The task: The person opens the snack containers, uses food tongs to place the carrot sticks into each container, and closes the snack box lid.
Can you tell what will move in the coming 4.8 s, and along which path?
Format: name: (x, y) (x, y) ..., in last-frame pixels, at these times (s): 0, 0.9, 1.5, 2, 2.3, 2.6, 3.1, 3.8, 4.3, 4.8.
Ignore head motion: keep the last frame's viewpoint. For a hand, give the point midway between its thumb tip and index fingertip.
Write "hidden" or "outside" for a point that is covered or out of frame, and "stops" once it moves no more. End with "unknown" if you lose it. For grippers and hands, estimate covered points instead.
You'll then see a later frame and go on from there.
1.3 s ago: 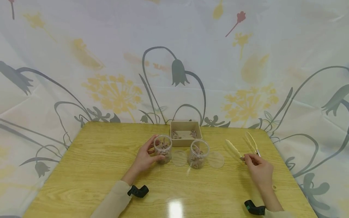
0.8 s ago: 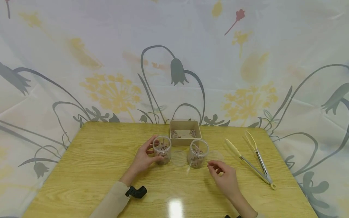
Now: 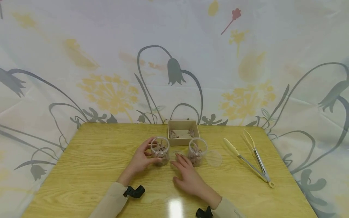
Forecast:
round translucent lid: (176, 157) (174, 169) (174, 167) (168, 151) (161, 144) (161, 144) (160, 144) (160, 144) (162, 144) (169, 149)
left hand: (161, 147) (160, 147) (160, 147) (160, 147) (160, 147) (160, 147) (159, 147) (160, 148) (162, 150) (161, 155)
right hand: (174, 169) (173, 174) (171, 166) (164, 152) (160, 145) (159, 144) (157, 144) (157, 145) (160, 143) (168, 147)

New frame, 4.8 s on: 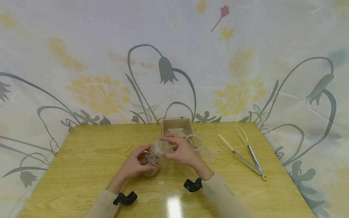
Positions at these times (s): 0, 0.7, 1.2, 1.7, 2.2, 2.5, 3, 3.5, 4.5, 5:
clear plastic snack jar: (154, 158) (150, 158) (150, 159) (149, 159) (149, 160) (150, 161) (150, 162) (151, 164) stops
round translucent lid: (164, 148) (162, 150) (162, 150) (161, 153) (162, 153) (163, 154) (162, 155) (162, 158) (164, 161) (163, 157)
left hand: (156, 155) (155, 157) (155, 157) (155, 158) (155, 159) (155, 159) (155, 161) stops
right hand: (162, 146) (161, 150) (160, 149) (163, 153) (161, 151) (163, 147) (162, 153) (163, 155) stops

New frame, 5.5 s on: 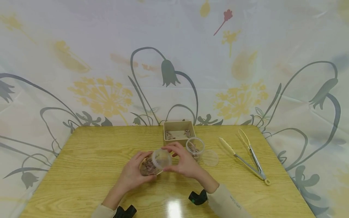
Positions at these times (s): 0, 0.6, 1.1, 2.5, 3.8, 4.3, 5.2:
clear plastic snack jar: (153, 164) (151, 159) stops
round translucent lid: (162, 159) (152, 151) stops
round translucent lid: (211, 158) (211, 158) (211, 158) (210, 160) (210, 162) (213, 153) (198, 146)
left hand: (157, 164) (152, 157) (150, 154) (185, 151) (194, 151) stops
right hand: (164, 158) (188, 141) (213, 141) (209, 160) (210, 159) (213, 152) (201, 150)

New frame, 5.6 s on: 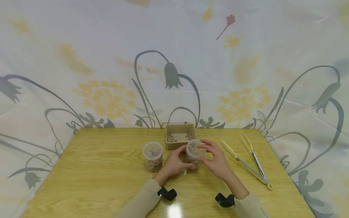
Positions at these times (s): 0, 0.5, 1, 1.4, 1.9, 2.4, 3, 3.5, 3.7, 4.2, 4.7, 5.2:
clear plastic snack jar: (193, 156) (193, 157) (189, 156) (189, 159) (190, 160) (191, 160) (191, 161) (191, 161) (191, 162) (191, 163) (192, 164) (194, 168)
round translucent lid: (196, 148) (196, 149) (198, 150) (200, 153) (202, 155) (202, 156) (202, 156) (202, 156) (202, 159) (203, 157) (204, 158) (207, 163)
left hand: (195, 155) (194, 155) (192, 156) (192, 158) (194, 160) (194, 160) (195, 162) (194, 162) (194, 162) (195, 163) (195, 164) (196, 166)
right hand: (198, 152) (198, 153) (200, 153) (201, 152) (203, 151) (205, 153) (203, 153) (204, 153) (203, 156) (202, 155) (204, 155) (206, 161)

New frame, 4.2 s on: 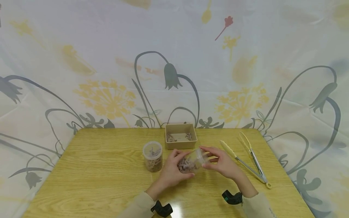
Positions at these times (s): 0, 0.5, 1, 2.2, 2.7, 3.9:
clear plastic snack jar: (191, 162) (192, 163) (193, 167) (194, 166) (195, 165) (208, 163)
round translucent lid: (202, 157) (203, 158) (206, 162) (206, 162) (205, 160) (211, 156)
left hand: (195, 162) (195, 164) (196, 165) (197, 166) (197, 165) (174, 176)
right hand: (202, 155) (203, 154) (205, 161) (204, 160) (203, 158) (209, 157)

